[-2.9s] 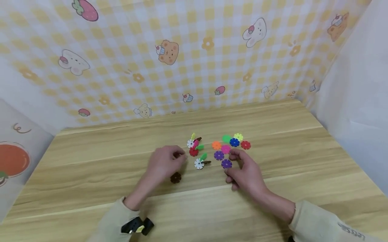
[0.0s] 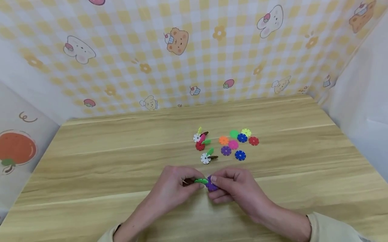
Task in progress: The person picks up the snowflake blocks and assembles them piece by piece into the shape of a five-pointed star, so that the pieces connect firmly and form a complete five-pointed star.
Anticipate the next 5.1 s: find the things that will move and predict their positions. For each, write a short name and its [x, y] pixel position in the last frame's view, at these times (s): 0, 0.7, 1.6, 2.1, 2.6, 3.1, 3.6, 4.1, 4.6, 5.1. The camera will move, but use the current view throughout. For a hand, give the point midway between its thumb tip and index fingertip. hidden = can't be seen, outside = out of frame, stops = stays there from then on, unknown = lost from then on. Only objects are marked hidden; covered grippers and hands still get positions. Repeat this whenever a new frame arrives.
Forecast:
green snowflake block: [201, 181] [201, 185] [201, 186] [198, 180] [198, 179] [202, 178] [201, 178] [202, 180] [206, 190] [208, 187]
blue snowflake block: [240, 155] [240, 155] [240, 155] [240, 155] [240, 154] [233, 161] [213, 177] [212, 182] [213, 190] [215, 189]
left hand: [202, 186] [203, 188] [204, 191] [199, 186] [198, 184] [203, 183] [203, 183] [203, 186] [205, 194] [208, 191]
right hand: [208, 180] [205, 184] [218, 183] [244, 154] [239, 151] [230, 165] [211, 178] [211, 182] [211, 188] [213, 186]

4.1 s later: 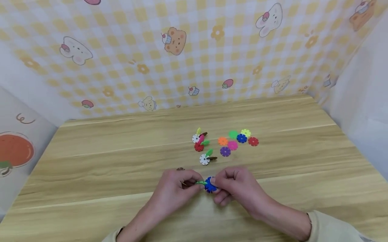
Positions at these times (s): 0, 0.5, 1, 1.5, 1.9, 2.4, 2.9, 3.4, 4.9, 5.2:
green snowflake block: [201, 182] [205, 192] [207, 188] [209, 180] stops
blue snowflake block: [210, 184] [212, 192] [214, 190] [216, 174] [214, 170] stops
brown snowflake block: [180, 169] [180, 169] [180, 169] [175, 171] [172, 172] [168, 174] [167, 171] [167, 173] [200, 191] [198, 189]
red snowflake block: [253, 141] [253, 141] [253, 141] [253, 141] [253, 141] [256, 129] [257, 132] [256, 133] [210, 191] [208, 189]
left hand: [202, 188] [204, 196] [207, 193] [208, 175] [199, 175] [170, 175] [165, 175] [164, 178] [202, 196] [197, 193]
right hand: [210, 184] [210, 190] [212, 188] [244, 155] [258, 130] [256, 127] [255, 131] [253, 139] [209, 195] [207, 194]

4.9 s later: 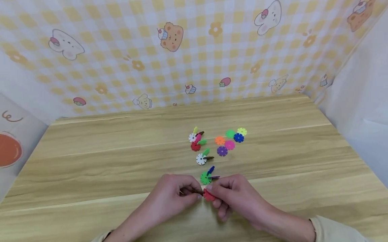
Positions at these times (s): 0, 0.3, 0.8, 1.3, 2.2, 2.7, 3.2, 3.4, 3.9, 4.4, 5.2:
brown snowflake block: [197, 192] [195, 191] [198, 182] [198, 169] [186, 156] [190, 158] [192, 159] [193, 160] [195, 164] stops
red snowflake block: [209, 194] [206, 192] [206, 183] [207, 172] [192, 157] [196, 159] [198, 159] [198, 162] [200, 167] [201, 168] hidden
blue snowflake block: [239, 138] [239, 138] [239, 138] [239, 138] [239, 138] [239, 139] [219, 155] [208, 163] [206, 162] [205, 163] [201, 162]
left hand: [199, 198] [193, 194] [197, 185] [199, 173] [188, 160] [190, 162] [192, 163] [193, 164] [197, 167] [198, 168] [194, 165]
right hand: [206, 196] [204, 195] [206, 190] [204, 176] [240, 133] [235, 141] [219, 155] [208, 161] [207, 159] [205, 160] [202, 159]

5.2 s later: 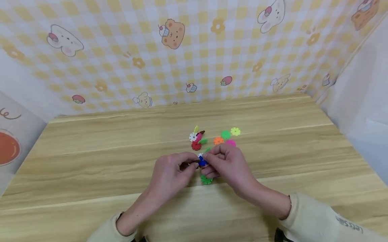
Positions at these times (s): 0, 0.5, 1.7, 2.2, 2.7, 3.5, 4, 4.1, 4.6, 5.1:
brown snowflake block: [195, 163] [191, 166] [189, 166] [190, 166] [189, 166] [193, 168] [190, 169] stops
blue snowflake block: [202, 162] [201, 166] [199, 167] [200, 168] [198, 166] [202, 169] stops
pink snowflake block: [230, 143] [230, 143] [230, 143] [231, 145] [233, 149] [212, 167] stops
left hand: [195, 165] [192, 170] [189, 171] [190, 171] [189, 169] [195, 173] [201, 174] [201, 175] [202, 175] [204, 175]
right hand: [203, 159] [202, 170] [231, 140] [230, 143] [232, 148] [213, 169] [212, 169] [211, 169] [210, 169] [209, 172]

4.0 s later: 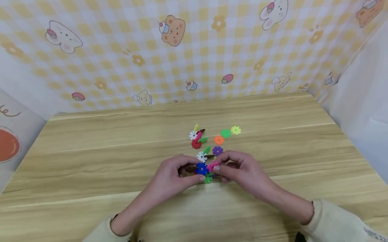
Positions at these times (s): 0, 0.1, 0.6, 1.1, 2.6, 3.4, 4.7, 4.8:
green snowflake block: [208, 178] [208, 178] [208, 178] [208, 178] [208, 178] [212, 177] [217, 164] [219, 166]
purple snowflake block: hidden hidden hidden hidden [215, 176] [222, 173] [224, 168] [226, 169]
blue snowflake block: [212, 170] [212, 170] [212, 170] [212, 170] [212, 170] [218, 169] [220, 172] [221, 170]
brown snowflake block: [190, 169] [190, 169] [191, 171] [190, 170] [168, 170] [170, 172] [174, 174] [174, 174]
blue snowflake block: [202, 169] [201, 169] [202, 170] [201, 171] [176, 169] [178, 170] [183, 172] [183, 172]
pink snowflake block: [212, 167] [212, 166] [211, 167] [211, 168] [186, 166] [190, 169] [194, 172] [194, 173]
left hand: [202, 173] [202, 174] [203, 174] [205, 175] [185, 170] [187, 172] [193, 175] [193, 175]
right hand: [213, 169] [212, 169] [211, 169] [210, 172] [214, 170] [220, 176] [221, 169] [222, 170]

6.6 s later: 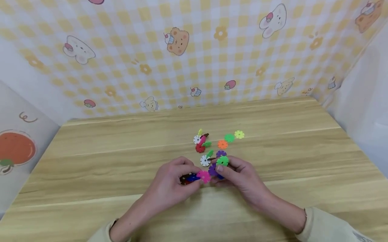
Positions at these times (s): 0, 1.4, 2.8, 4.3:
green snowflake block: [222, 161] [224, 175] [219, 177] [198, 172]
purple snowflake block: [214, 170] [213, 176] [209, 179] [201, 186]
blue snowflake block: [221, 176] [219, 180] [216, 181] [206, 178]
brown snowflake block: [184, 179] [183, 176] hidden [188, 210]
red snowflake block: [185, 183] [186, 180] [186, 186] [200, 209]
blue snowflake block: [192, 178] [192, 175] [190, 181] [195, 202]
pink snowflake block: [203, 177] [202, 175] [200, 180] [202, 194]
right hand: [212, 168] [209, 180] [206, 181] [204, 176]

